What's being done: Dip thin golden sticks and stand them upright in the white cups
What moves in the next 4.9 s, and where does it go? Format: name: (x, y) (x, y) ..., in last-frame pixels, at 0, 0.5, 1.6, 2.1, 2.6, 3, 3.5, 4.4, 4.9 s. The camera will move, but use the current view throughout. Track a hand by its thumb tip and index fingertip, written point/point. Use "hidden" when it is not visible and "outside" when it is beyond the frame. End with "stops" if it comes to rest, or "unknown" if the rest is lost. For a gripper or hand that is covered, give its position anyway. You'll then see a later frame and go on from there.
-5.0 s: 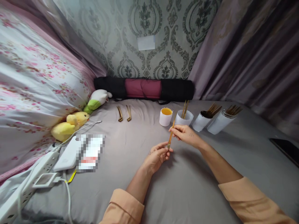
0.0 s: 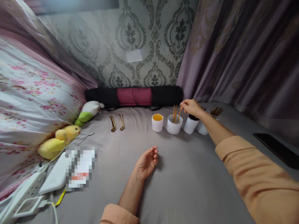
left hand: (154, 149)/(156, 147) (154, 149)/(156, 147) (153, 149)/(155, 147) (152, 150)/(154, 147) (152, 149)/(154, 147) (151, 147)/(153, 146) (146, 139)/(146, 139) (128, 133)/(130, 132) (122, 130)/(122, 128)
right hand: (181, 104)/(180, 107) (179, 105)/(178, 108) (185, 106)/(182, 107) (171, 129)/(168, 131) (158, 136)/(156, 140) (157, 139)/(155, 142) (156, 139)/(155, 143) (156, 139)/(155, 145) (156, 140)/(155, 146)

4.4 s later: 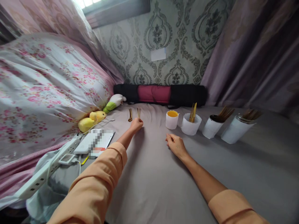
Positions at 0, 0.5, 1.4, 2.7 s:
left hand: (142, 125)/(144, 124) (137, 121)/(138, 120) (139, 120)/(139, 119) (138, 119)/(140, 119)

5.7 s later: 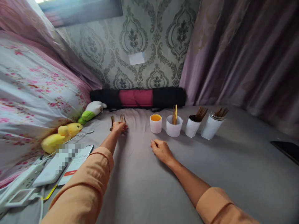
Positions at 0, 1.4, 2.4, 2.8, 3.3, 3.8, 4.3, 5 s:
thin golden stick: (124, 121) (133, 131) (139, 136) (143, 136) (147, 134) (152, 138) (153, 138) (154, 137)
left hand: (127, 124)/(126, 124) (138, 136)/(138, 133) (147, 147)/(149, 144) (148, 151)/(151, 148) (149, 154)/(154, 150) (150, 156)/(155, 154) (150, 156)/(155, 152) (153, 157)/(154, 152)
right hand: (152, 141)/(152, 148) (151, 140)/(151, 147) (153, 138)/(152, 144) (152, 139)/(151, 143) (152, 137)/(150, 142) (152, 137)/(149, 140) (151, 138)/(150, 142) (152, 139)/(152, 142)

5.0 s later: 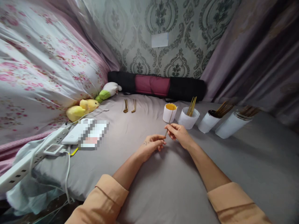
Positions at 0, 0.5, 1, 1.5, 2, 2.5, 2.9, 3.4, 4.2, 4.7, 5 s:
thin golden stick: (169, 124) (169, 125) (170, 123) (170, 124) (172, 124) (173, 126) (174, 127) (177, 127) (204, 118) (207, 110) (208, 105)
left hand: (165, 142)/(167, 138) (163, 141)/(165, 137) (165, 142)/(166, 138) (165, 142)/(166, 138) (165, 143)/(166, 139) (166, 144)/(166, 140) (166, 144)/(166, 140) (166, 143)/(166, 140) (160, 137)/(162, 136) stops
right hand: (167, 125)/(165, 129) (168, 125)/(166, 129) (168, 125)/(166, 129) (168, 125)/(166, 127) (175, 117)/(172, 120) (182, 108)/(180, 113) (184, 107)/(183, 112) (190, 108)/(188, 113) (227, 99)/(223, 104) unknown

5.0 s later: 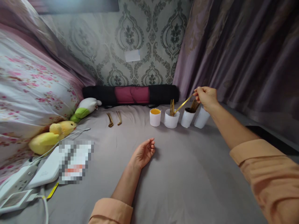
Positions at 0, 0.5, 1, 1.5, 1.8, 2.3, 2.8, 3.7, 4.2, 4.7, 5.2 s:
thin golden stick: (184, 104) (177, 104) (173, 108) (172, 110) (172, 110) (172, 110) (172, 110) (172, 109) (173, 109) hidden hidden
right hand: (198, 86)/(195, 91) (180, 91)/(179, 94) (172, 97)/(171, 100) (169, 100)/(168, 102) (170, 100)/(168, 102) (170, 100)/(169, 100) (171, 100)/(170, 99) (171, 98)/(170, 98) (174, 97)/(173, 98) (177, 99)/(175, 102) (178, 103)/(176, 107)

